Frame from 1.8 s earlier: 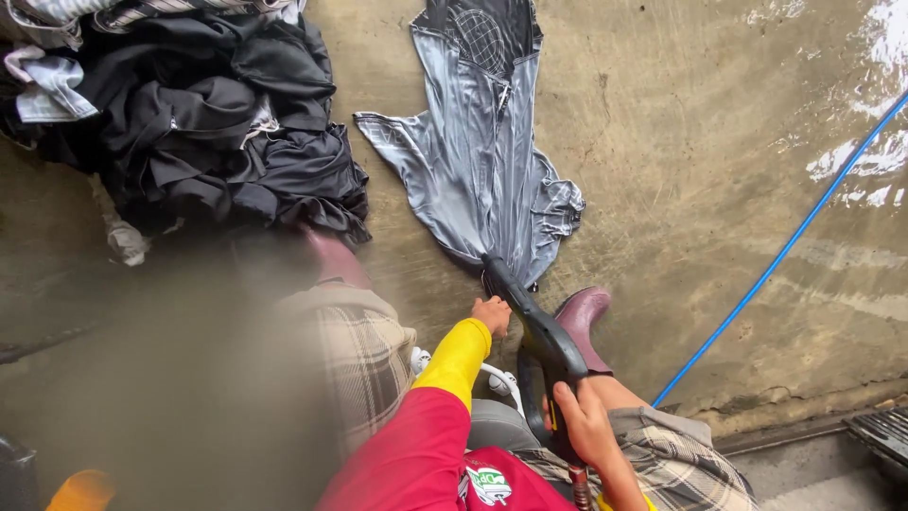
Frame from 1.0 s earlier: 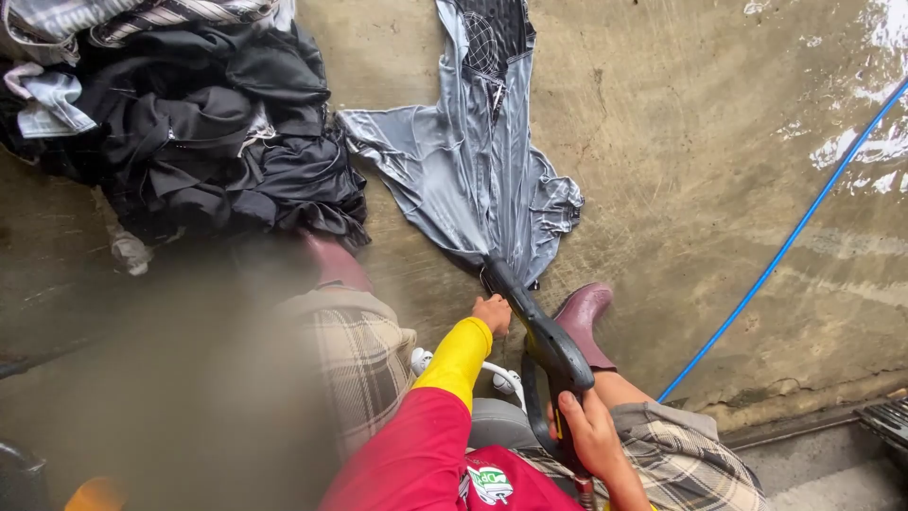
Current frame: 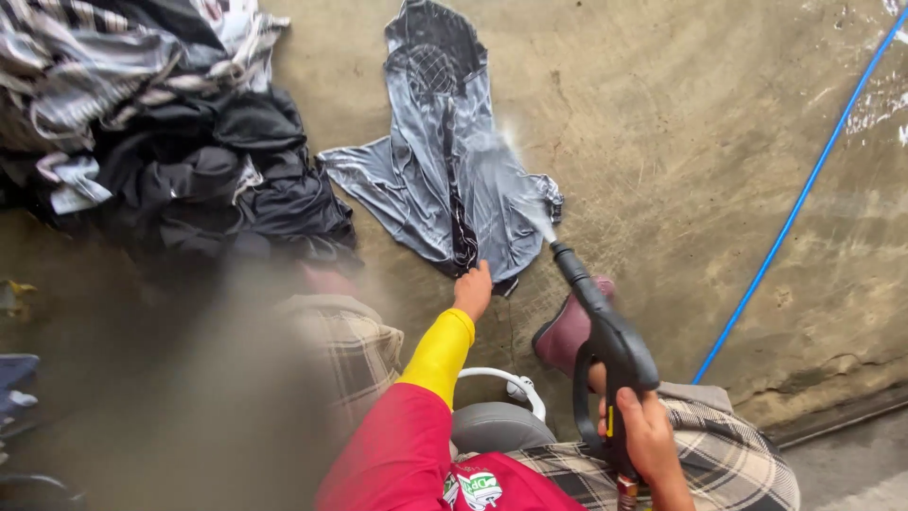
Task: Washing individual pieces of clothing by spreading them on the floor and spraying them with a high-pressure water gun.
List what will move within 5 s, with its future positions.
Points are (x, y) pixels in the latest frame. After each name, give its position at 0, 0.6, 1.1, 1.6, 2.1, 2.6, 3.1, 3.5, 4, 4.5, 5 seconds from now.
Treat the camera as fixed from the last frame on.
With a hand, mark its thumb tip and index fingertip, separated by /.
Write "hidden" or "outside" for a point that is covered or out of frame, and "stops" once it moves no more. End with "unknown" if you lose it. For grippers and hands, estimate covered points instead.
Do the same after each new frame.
black pressure washer gun: (617, 345) (705, 370) (577, 372) (570, 379) (566, 381) (566, 353) (518, 367) (528, 363) (569, 353) (587, 346) (589, 349)
gray short-sleeved shirt: (443, 163) (490, 72) (438, 154) (423, 159) (428, 159) (411, 146) (411, 160) (416, 168) (428, 184) (424, 169) (439, 214)
left hand: (483, 273)/(490, 259) (449, 189)/(461, 180) (480, 287)/(483, 281) (480, 288)/(481, 289) (475, 293)/(479, 284) (482, 297)/(484, 289) (504, 329)/(498, 316) (504, 342)/(499, 320) (504, 351)/(492, 340) (507, 265)/(495, 240) (508, 308)/(509, 293)
right hand: (622, 389)/(608, 387) (706, 419)/(658, 425) (591, 416)/(588, 429) (584, 420)/(579, 441) (576, 427)/(562, 453) (569, 404)/(555, 426) (531, 412)/(536, 418) (542, 403)/(546, 416) (578, 395)/(578, 414) (594, 388)/(582, 412) (596, 388)/(582, 419)

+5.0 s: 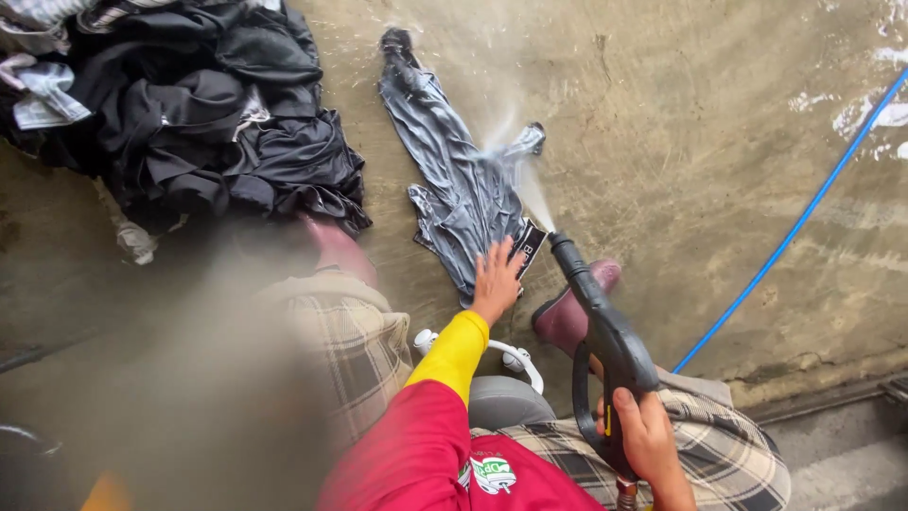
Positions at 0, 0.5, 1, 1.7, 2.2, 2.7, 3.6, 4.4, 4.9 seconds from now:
black pressure washer gun: (617, 345) (609, 349) (574, 335) (608, 356) (603, 355) (567, 351) (592, 340) (562, 349) (592, 340)
gray short-sleeved shirt: (458, 177) (463, 173) (454, 176) (455, 167) (454, 177) (449, 179) (450, 170) (449, 171) (432, 153)
left hand: (518, 285)/(521, 270) (516, 307)/(517, 273) (504, 325)/(510, 299) (496, 322)/(506, 305) (495, 325)/(504, 310) (495, 325)/(504, 307) (493, 324)/(503, 308) (487, 305)/(503, 295) (485, 264)/(487, 259)
right hand: (622, 386)/(600, 412) (612, 395)/(587, 417) (577, 378)/(565, 403) (616, 399)/(594, 409) (613, 398)/(590, 414) (575, 395)/(558, 418) (596, 386)/(573, 402) (578, 387)/(576, 404) (588, 379)/(571, 400)

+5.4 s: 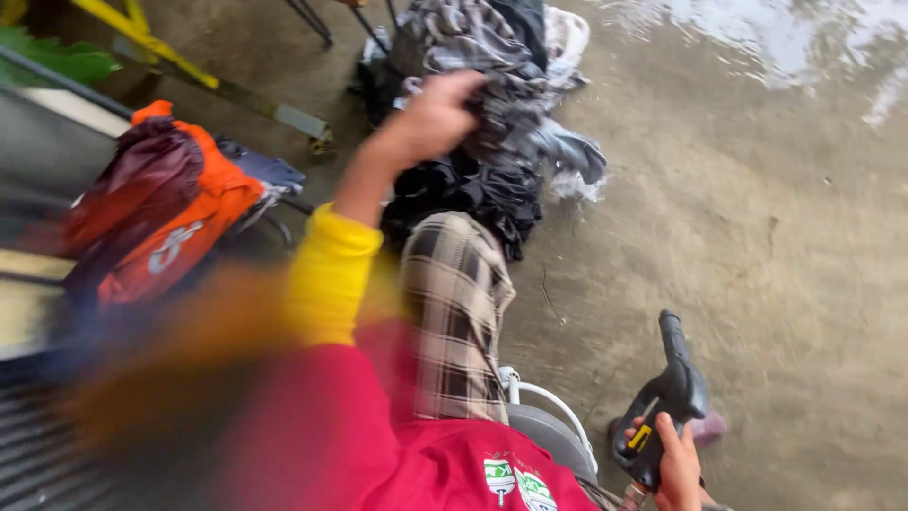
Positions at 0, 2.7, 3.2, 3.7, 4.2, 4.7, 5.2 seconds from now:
black pressure washer gun: (675, 390) (647, 388) (643, 379) (646, 380) (663, 390) (708, 439) (686, 430)
gray short-sleeved shirt: (539, 135) hidden (213, 174) (213, 174) (213, 174) (213, 174) hidden
black and white striped shirt: (451, 40) hidden (608, 229) (632, 211) (891, 52) (711, 193) (689, 216)
right hand: (661, 417)/(660, 414) (632, 400)/(627, 403) (628, 399)/(623, 403) (629, 393)/(635, 393) (644, 406)/(649, 396) (682, 452)/(677, 453) (677, 464)/(656, 469)

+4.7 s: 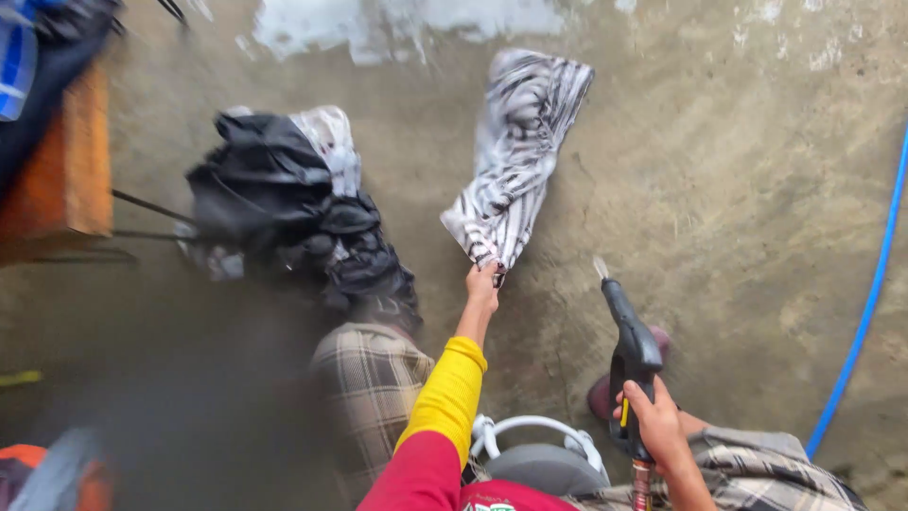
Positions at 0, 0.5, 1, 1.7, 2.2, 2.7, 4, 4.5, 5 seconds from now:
black pressure washer gun: (636, 355) (610, 365) (583, 357) (585, 361) (563, 353) (591, 343) (589, 375) (575, 368) (580, 368)
black and white striped shirt: (516, 156) (515, 173) (515, 180) (513, 190) (511, 190) (507, 190) (503, 220) (495, 220) (493, 220)
left hand: (492, 248)/(487, 252) (529, 303)/(522, 304) (520, 309)/(518, 299) (514, 312)/(510, 310) (513, 314)/(508, 313) (517, 319)/(508, 319) (531, 382)/(543, 368) stops
right hand: (625, 382)/(625, 384) (618, 402)/(612, 416) (589, 391)/(586, 414) (591, 391)/(590, 414) (567, 384)/(565, 406) (593, 377)/(582, 407) (598, 412)/(596, 434) (582, 404)/(579, 433) (584, 400)/(575, 434)

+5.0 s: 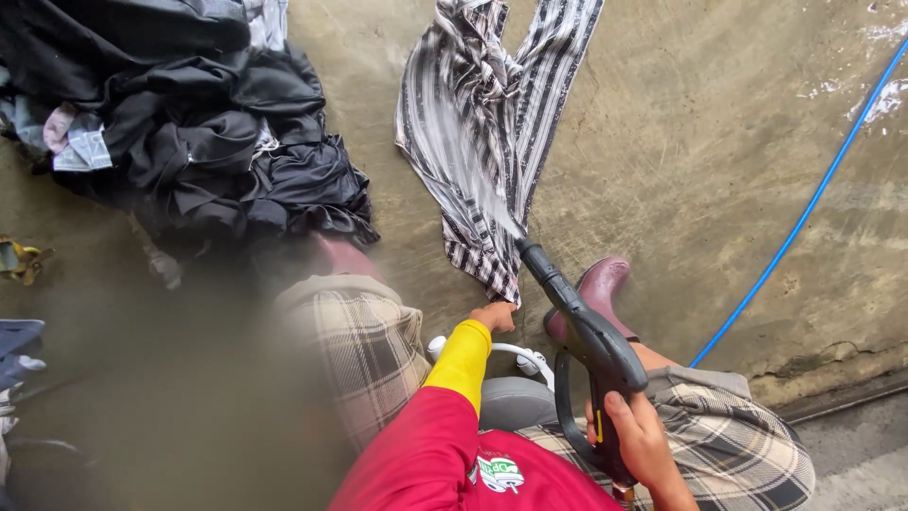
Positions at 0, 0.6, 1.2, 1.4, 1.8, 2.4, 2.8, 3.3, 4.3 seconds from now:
black pressure washer gun: (603, 351) (627, 333) (643, 352) (629, 358) (602, 374) (640, 330) (629, 316) (645, 325) (610, 345)
black and white striped shirt: (482, 135) (490, 145) (484, 148) (472, 149) (472, 146) (484, 146) (491, 148) (492, 174) (482, 180)
left hand: (512, 327)/(517, 307) (535, 355)/(537, 331) (497, 270)/(493, 269) (478, 263)/(478, 261) (475, 260)/(471, 262) (530, 315)/(530, 318) (506, 271)/(522, 255) (516, 316)/(522, 317) (512, 321)/(511, 318)
right hand: (610, 390)/(589, 416) (638, 363)/(618, 380) (647, 387)/(635, 398) (640, 393)/(624, 417) (616, 414)/(612, 430) (636, 371)/(614, 373) (632, 349)/(615, 353) (652, 353)/(630, 381) (615, 385)/(599, 409)

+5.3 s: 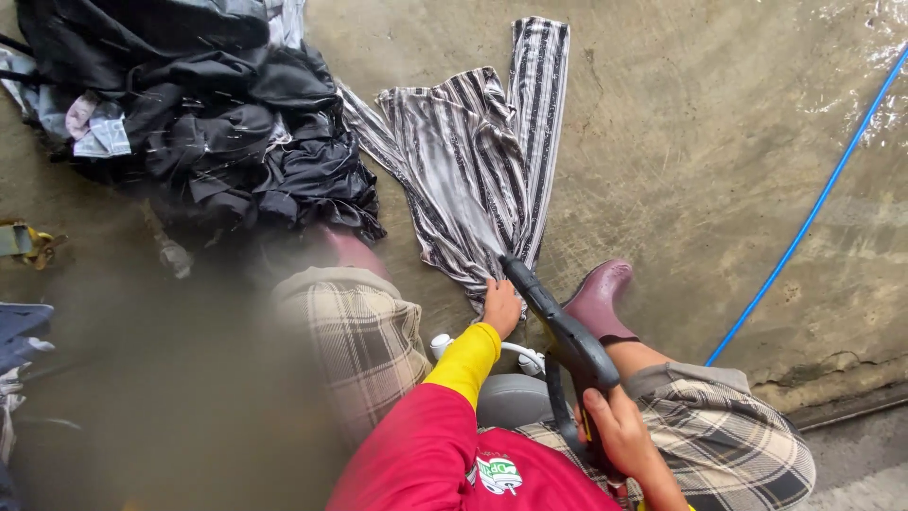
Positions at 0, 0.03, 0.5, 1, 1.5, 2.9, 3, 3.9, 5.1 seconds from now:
black pressure washer gun: (582, 352) (582, 350) (605, 337) (727, 353) (709, 385) (599, 374) (592, 368) (629, 362) (611, 334)
black and white striped shirt: (468, 170) (468, 171) (470, 162) (519, 96) (498, 73) (481, 144) (481, 144) (496, 158) (494, 153)
left hand: (516, 303)/(513, 306) (520, 303)/(516, 302) (508, 282)/(508, 277) (600, 100)/(585, 110) (474, 226)/(472, 222) (490, 280)/(496, 283) (493, 281)/(499, 282) (526, 330)/(525, 331) (527, 304)/(519, 268)
right hand: (589, 390)/(580, 415) (592, 388)/(585, 411) (619, 370)/(603, 397) (713, 392)/(675, 405) (711, 423)/(673, 435) (608, 407)/(603, 437) (602, 402)/(598, 433) (640, 395)/(625, 419) (621, 374)/(607, 400)

